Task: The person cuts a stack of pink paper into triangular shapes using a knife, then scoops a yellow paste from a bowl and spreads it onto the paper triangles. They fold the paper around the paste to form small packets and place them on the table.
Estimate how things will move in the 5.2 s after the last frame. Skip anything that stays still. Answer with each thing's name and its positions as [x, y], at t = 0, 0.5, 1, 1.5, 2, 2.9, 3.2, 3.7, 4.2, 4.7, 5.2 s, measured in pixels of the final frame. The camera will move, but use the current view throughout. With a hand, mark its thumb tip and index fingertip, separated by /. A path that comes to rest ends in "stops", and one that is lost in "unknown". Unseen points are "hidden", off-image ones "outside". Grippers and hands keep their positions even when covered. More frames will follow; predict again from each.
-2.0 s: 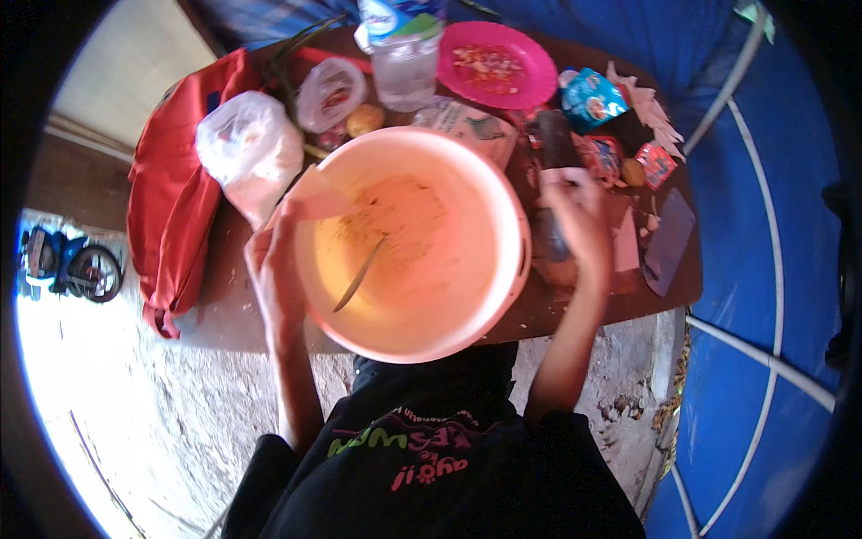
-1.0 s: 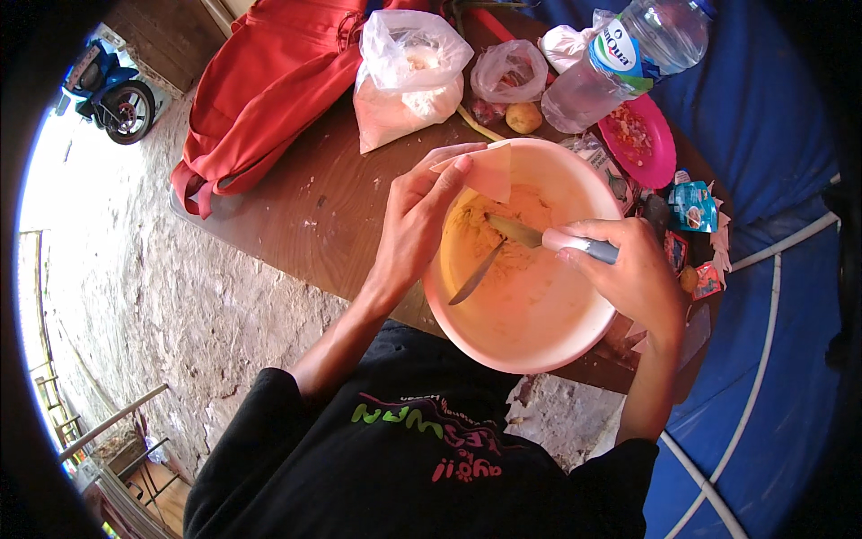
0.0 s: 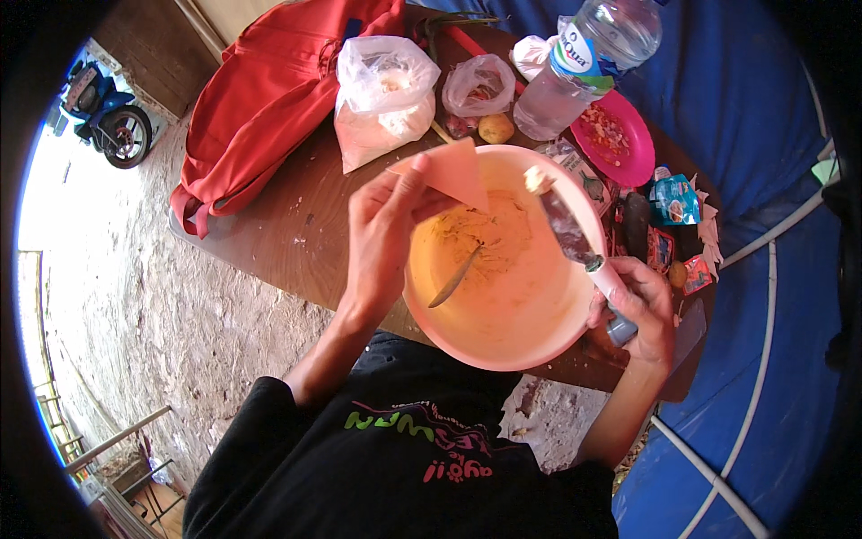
knife with pink and grey handle: [590, 261] [561, 272] [583, 296] [548, 289] [524, 308] [571, 273] [577, 279] [582, 256] [520, 240] [533, 251] [600, 272]
pink paper triangle: [451, 172] [501, 207] [448, 154] [480, 168] [477, 168] [499, 181] [498, 183] [460, 140] [458, 133] [446, 135] [514, 216]
left hand: [416, 159]/[448, 162] [473, 189]/[508, 194] [401, 146]/[440, 139] [437, 151]/[475, 153] [435, 152]/[472, 150] [453, 166]/[496, 170] [454, 169]/[496, 173] [416, 131]/[458, 130] [411, 127]/[461, 123] [393, 133]/[440, 121] [480, 179]/[513, 187]
right hand: [612, 288]/[597, 261] [565, 304]/[578, 269] [597, 315]/[601, 289] [563, 294]/[563, 283] [540, 313]/[537, 302] [579, 302]/[591, 269] [583, 306]/[595, 276] [597, 274]/[595, 253] [533, 239]/[525, 234] [558, 252]/[541, 247] [608, 301]/[617, 271]

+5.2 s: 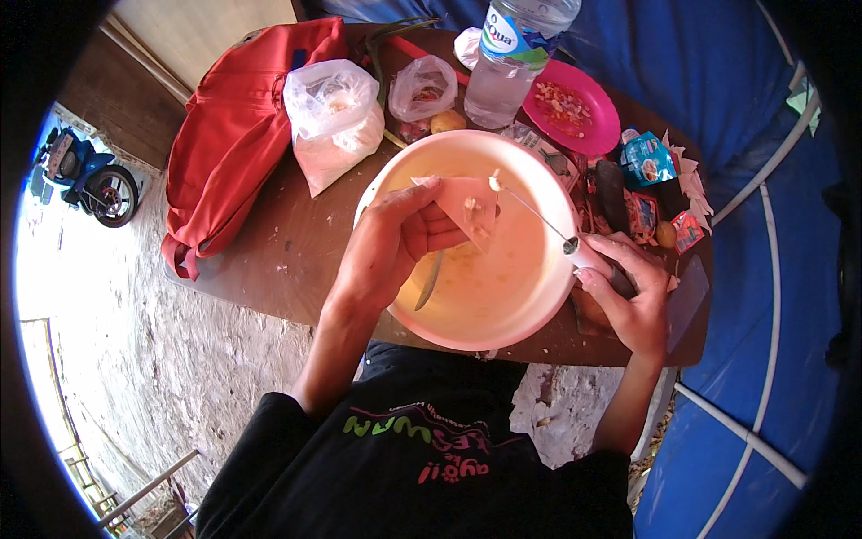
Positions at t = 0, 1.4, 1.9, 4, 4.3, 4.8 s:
knife with pink and grey handle: [570, 245] [504, 233] [531, 245] [549, 243] [475, 233] [463, 241]
pink paper triangle: [469, 206] [422, 154] [407, 148] [405, 147] [435, 136] [435, 132]
left hand: [427, 178]/[464, 179] [377, 148]/[421, 134] [359, 151]/[398, 132] [361, 155]/[389, 144] [386, 134]/[421, 126] [383, 130]/[417, 114]
right hand: [584, 273]/[588, 241] [514, 232]/[505, 232] [554, 241]/[538, 239] [584, 264]/[574, 244] [497, 238]/[491, 226] [478, 244]/[479, 238]

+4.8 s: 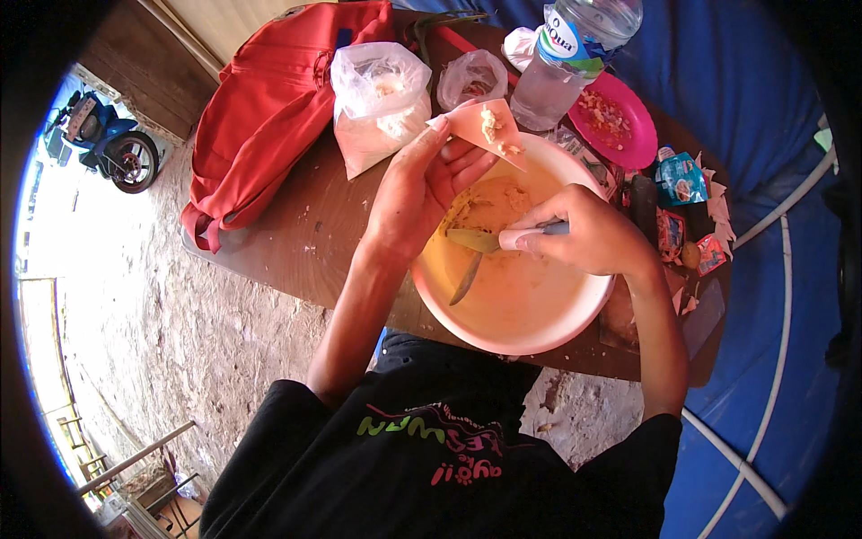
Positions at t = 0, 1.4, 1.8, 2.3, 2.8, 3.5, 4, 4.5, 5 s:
knife with pink and grey handle: [504, 240] [569, 285] [574, 299] [561, 276] [584, 278] [612, 232] [626, 241] [626, 266] [638, 267]
pink paper triangle: [489, 128] [520, 174] [468, 132] [462, 136] [459, 135] [516, 192] [496, 183] [521, 198] [585, 305]
left hand: [437, 118]/[471, 107] [477, 172]/[513, 164] [422, 133]/[457, 121] [416, 136]/[452, 122] [414, 133]/[452, 121] [461, 164]/[505, 166] [443, 159]/[490, 157] [490, 179]/[517, 173] [588, 253]/[594, 270]
right hand: [519, 245]/[519, 239] [572, 326]/[586, 288] [595, 312]/[594, 293] [580, 283]/[583, 272] [605, 285]/[599, 272] [619, 259]/[631, 229] [636, 271]/[647, 241] [614, 293]/[629, 280] [578, 330]/[616, 261]

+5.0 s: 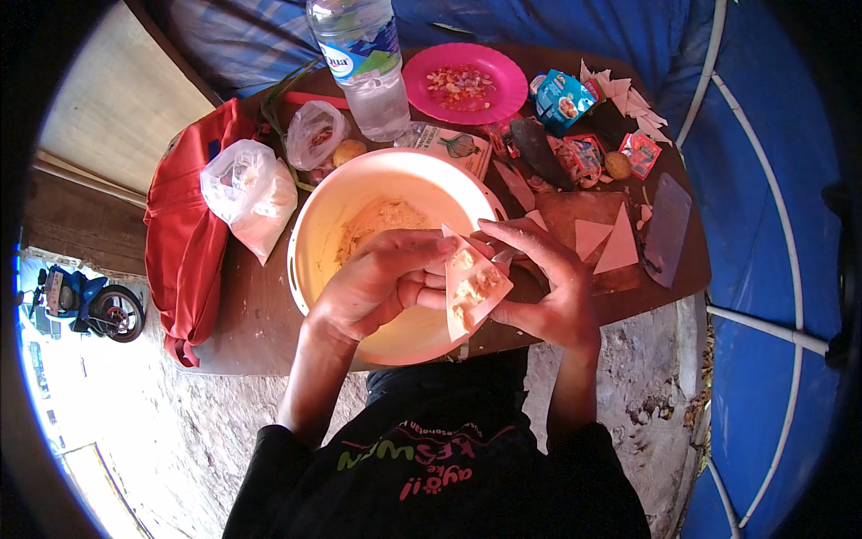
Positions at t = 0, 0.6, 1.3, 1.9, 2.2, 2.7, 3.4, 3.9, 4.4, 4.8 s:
pink paper triangle: [473, 284] [473, 282] [467, 270] [489, 287] [486, 290] [468, 281] [457, 268] [469, 272] [476, 286] [680, 146]
left hand: [441, 236]/[472, 245] [453, 255]/[476, 258] [451, 262]/[472, 258] [460, 288]/[483, 269] [461, 295]/[483, 277] [457, 294]/[465, 267] [454, 280]/[457, 263] [459, 285]/[455, 242] [456, 282]/[445, 236] [333, 255]/[310, 219]
right hand: [485, 310]/[483, 226] [477, 307]/[489, 252] [480, 282]/[494, 271] [460, 310]/[474, 268] [463, 311]/[477, 280] [475, 304]/[486, 279] [463, 296]/[466, 277] [479, 278]/[481, 260] [492, 287]/[493, 274] [683, 154]/[681, 151]

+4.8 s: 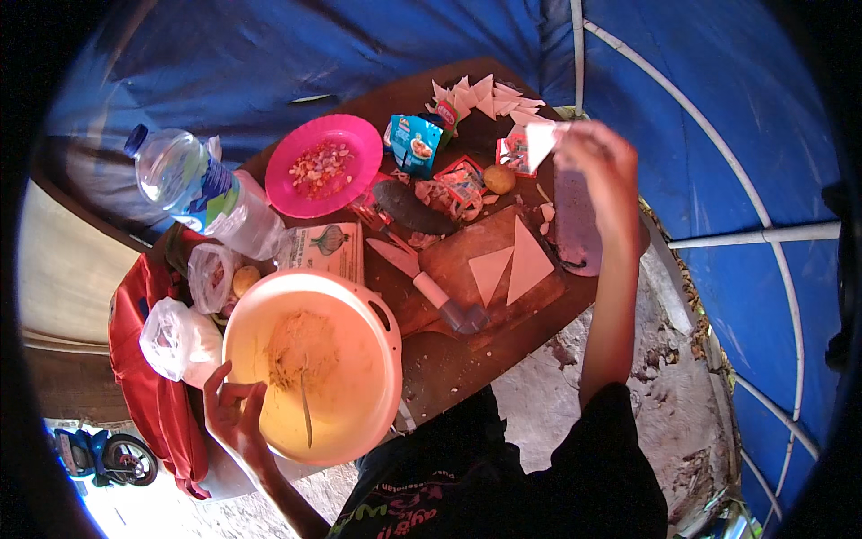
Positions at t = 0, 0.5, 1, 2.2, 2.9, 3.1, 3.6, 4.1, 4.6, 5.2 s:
knife with pink and grey handle: [422, 280] [422, 280] [422, 280] [422, 280] [422, 280] [422, 280] [422, 280] [422, 280] [384, 316] [289, 398]
pink paper triangle: [540, 141] [514, 117] [516, 121] [516, 121] [516, 121] [516, 121] [516, 121] hidden hidden hidden
pink paper triangle: [489, 271] [489, 271] [489, 271] [489, 271] [486, 271] [505, 262] [297, 384] [214, 356] [219, 382] [225, 377]
left hand: [261, 385]/[231, 361] [241, 383]/[233, 370] [239, 381]/[235, 371] [248, 377]/[244, 365] [246, 377]/[242, 365] [246, 377]/[240, 364] [305, 389]/[291, 352] [225, 363]/[232, 358] [239, 377]/[247, 369] [247, 370]/[251, 358]
right hand: [556, 141]/[555, 137] [515, 110]/[518, 114] [520, 100]/[534, 99] [499, 271]/[502, 256] [490, 258]/[489, 249] [495, 254]/[496, 247] [344, 331]/[333, 318] [447, 325]/[452, 287] [432, 334]/[416, 295] [307, 388]/[292, 379]

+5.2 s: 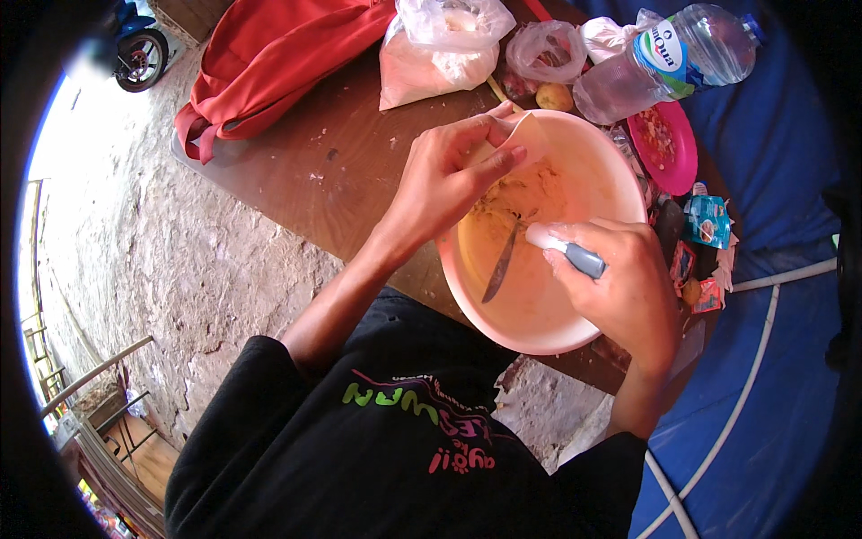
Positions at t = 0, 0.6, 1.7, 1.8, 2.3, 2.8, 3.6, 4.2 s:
knife with pink and grey handle: [539, 236] [585, 250] [618, 266] [627, 267] [546, 228] [549, 229] [632, 244] [671, 277]
pink paper triangle: [527, 139] [487, 93] [533, 149] [513, 126] [505, 104] [497, 103] [564, 171] [579, 175]
left hand: [523, 156]/[523, 150] [477, 104]/[485, 97] [518, 152]/[547, 149] [501, 135]/[532, 127] [488, 120]/[516, 98] [482, 123]/[507, 96] [545, 188]/[573, 171] [557, 187]/[587, 179]
right hand: [562, 253]/[557, 228] [621, 258]/[607, 245] [626, 308]/[641, 280] [634, 305]/[649, 272] [560, 236]/[567, 231] [581, 221]/[570, 223] [660, 271]/[647, 248] [651, 313]/[676, 289]

